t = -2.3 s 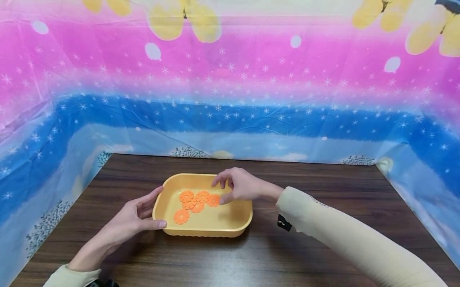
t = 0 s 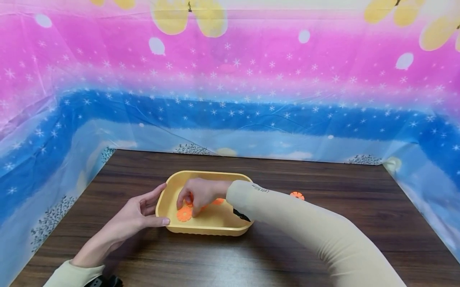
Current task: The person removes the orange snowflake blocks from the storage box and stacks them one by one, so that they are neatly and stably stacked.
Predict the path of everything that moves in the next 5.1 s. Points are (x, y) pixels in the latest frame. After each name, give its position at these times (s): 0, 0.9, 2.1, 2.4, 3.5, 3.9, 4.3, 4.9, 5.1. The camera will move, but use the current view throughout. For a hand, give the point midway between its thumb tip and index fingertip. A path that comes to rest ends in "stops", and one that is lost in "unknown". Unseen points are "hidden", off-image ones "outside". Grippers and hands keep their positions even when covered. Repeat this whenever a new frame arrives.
orange snowflake block: (185, 214) (185, 213) (190, 220) (188, 218) (184, 210) (183, 205) (185, 202) (192, 197) (197, 195)
right hand: (184, 210) (185, 208) (186, 215) (187, 215) (184, 205) (183, 200) (184, 198) (192, 192) (196, 191)

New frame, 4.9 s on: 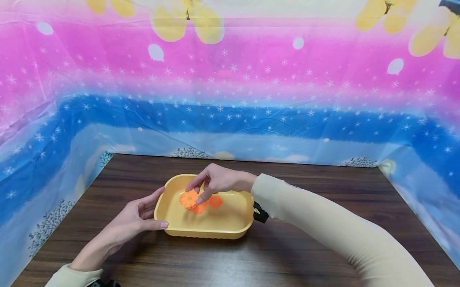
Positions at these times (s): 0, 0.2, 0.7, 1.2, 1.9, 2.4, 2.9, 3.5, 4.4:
orange snowflake block: (190, 199) (195, 198) (207, 196) (221, 195) (242, 194) (256, 192) (272, 192) (288, 194) (296, 197)
right hand: (190, 195) (194, 194) (206, 192) (219, 192) (239, 191) (253, 191) (268, 190) (283, 192) (292, 195)

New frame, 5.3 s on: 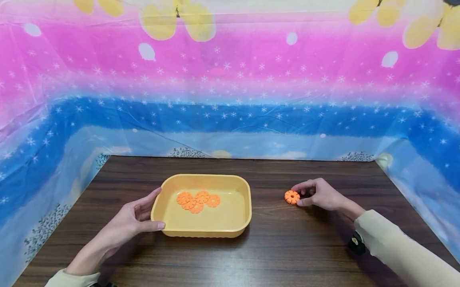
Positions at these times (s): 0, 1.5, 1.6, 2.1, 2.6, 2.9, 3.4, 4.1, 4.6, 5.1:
right hand: (287, 194) (287, 194) (286, 194) (287, 193) (280, 190) (274, 188) (263, 185) (245, 179) (223, 176) (198, 181)

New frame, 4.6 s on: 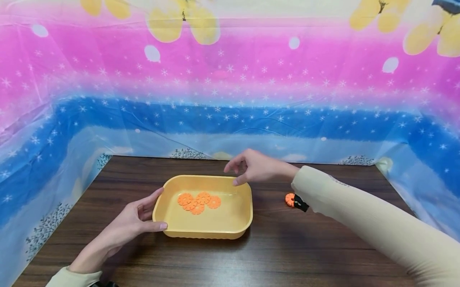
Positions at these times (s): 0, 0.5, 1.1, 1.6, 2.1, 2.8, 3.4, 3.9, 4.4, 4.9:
orange snowflake block: (185, 199) (185, 199) (185, 199) (185, 199) (184, 199) (185, 204) (185, 208) stops
right hand: (224, 178) (200, 182) (183, 189) (182, 194) (181, 196) (183, 202) (184, 204) stops

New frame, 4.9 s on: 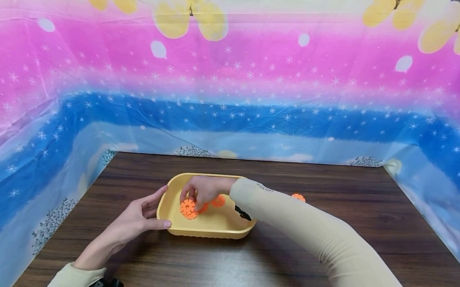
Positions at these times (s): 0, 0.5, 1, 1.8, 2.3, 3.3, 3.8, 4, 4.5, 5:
orange snowflake block: (188, 206) (187, 207) (185, 206) (185, 200) (194, 197) (213, 197) (221, 196) (226, 196) (233, 195) (243, 194)
right hand: (187, 205) (186, 204) (184, 202) (185, 197) (193, 194) (211, 194) (218, 194) (222, 194) (230, 194) (239, 193)

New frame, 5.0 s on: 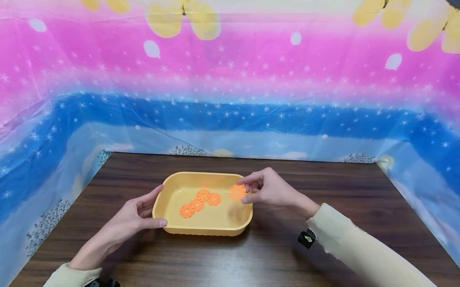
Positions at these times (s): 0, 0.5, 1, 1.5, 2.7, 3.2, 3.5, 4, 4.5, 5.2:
orange snowflake block: (238, 192) (250, 190) (266, 187) (280, 188) (295, 193) stops
right hand: (234, 191) (245, 189) (262, 186) (275, 187) (289, 191) stops

